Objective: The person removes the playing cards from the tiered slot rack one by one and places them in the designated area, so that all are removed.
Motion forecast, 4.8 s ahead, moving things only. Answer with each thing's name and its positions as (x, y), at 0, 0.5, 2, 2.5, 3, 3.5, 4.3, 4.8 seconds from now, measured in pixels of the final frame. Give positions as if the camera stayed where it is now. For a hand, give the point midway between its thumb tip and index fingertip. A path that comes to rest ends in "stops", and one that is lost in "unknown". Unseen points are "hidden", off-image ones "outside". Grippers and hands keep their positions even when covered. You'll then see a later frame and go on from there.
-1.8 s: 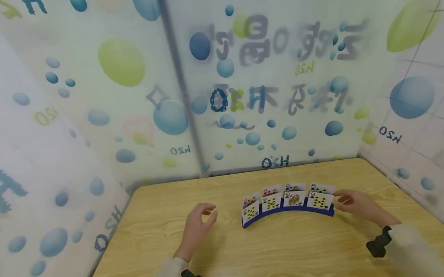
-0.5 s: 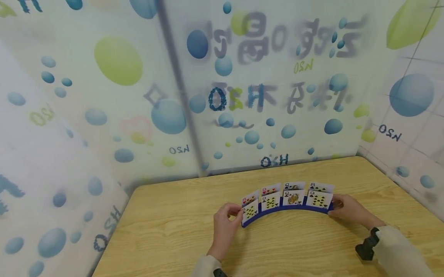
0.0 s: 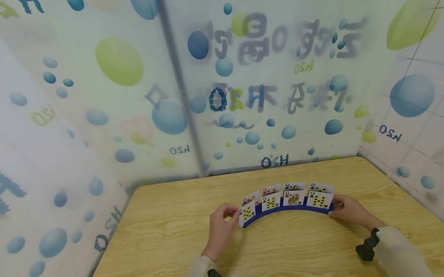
ten of clubs playing card: (248, 212) (238, 215) (178, 209) (161, 207) (151, 209) (146, 213) (147, 223) (149, 226)
left hand: (236, 210) (226, 211) (165, 203) (150, 199) (140, 199) (134, 203) (133, 213) (136, 218)

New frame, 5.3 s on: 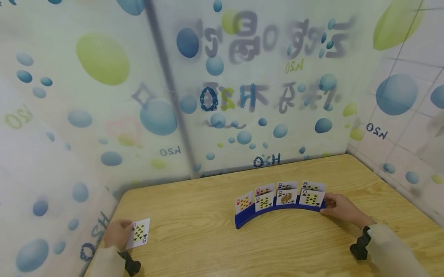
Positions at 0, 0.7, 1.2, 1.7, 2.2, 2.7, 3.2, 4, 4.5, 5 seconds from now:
ten of hearts playing card: (243, 203) (243, 203) (243, 203) (243, 203) (245, 203) (243, 203) (238, 202) (218, 204) (203, 204) (185, 207)
left hand: (126, 225) (148, 203) (198, 201) (230, 200) (237, 200) (233, 200) (229, 198) (208, 197) (192, 196) (176, 198)

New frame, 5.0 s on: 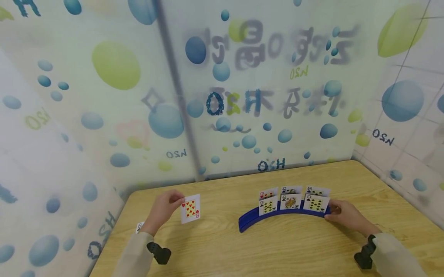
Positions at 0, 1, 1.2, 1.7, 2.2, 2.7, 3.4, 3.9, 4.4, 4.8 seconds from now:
ten of hearts playing card: (190, 209) (168, 220) (167, 221) stops
left hand: (181, 200) (160, 210) (158, 211) (157, 213) (157, 216) (158, 218) (158, 218) (175, 204) (205, 204) (229, 206)

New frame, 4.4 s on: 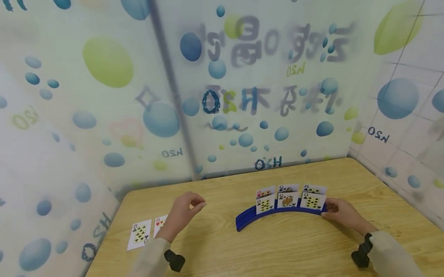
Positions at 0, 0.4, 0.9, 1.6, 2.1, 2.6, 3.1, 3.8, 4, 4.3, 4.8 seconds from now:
nine of clubs playing card: (265, 204) (265, 204) (265, 204) (265, 205) (264, 205) (257, 206) (247, 208) (221, 204) (211, 206) (198, 210) (189, 218)
left hand: (202, 204) (226, 206) (247, 202) (256, 201) (255, 202) (248, 203) (237, 203) (210, 199) (201, 199) (188, 201) (177, 206)

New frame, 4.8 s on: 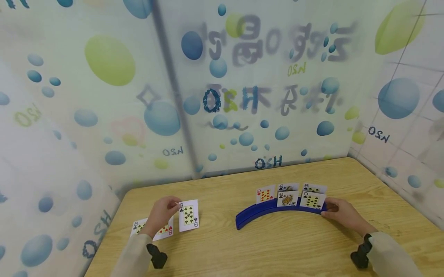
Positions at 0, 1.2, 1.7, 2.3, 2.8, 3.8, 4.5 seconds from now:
left hand: (177, 204) (174, 211) (175, 212) (176, 206) (201, 197) (250, 192) (256, 190)

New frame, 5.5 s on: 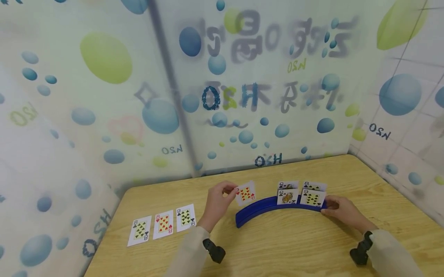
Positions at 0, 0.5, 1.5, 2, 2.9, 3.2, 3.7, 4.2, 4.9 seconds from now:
nine of hearts playing card: (245, 194) (225, 197) (207, 205) (205, 207) (206, 210) stops
left hand: (235, 189) (215, 190) (195, 195) (194, 198) (195, 202) (196, 202) (211, 193) (257, 195) (277, 190)

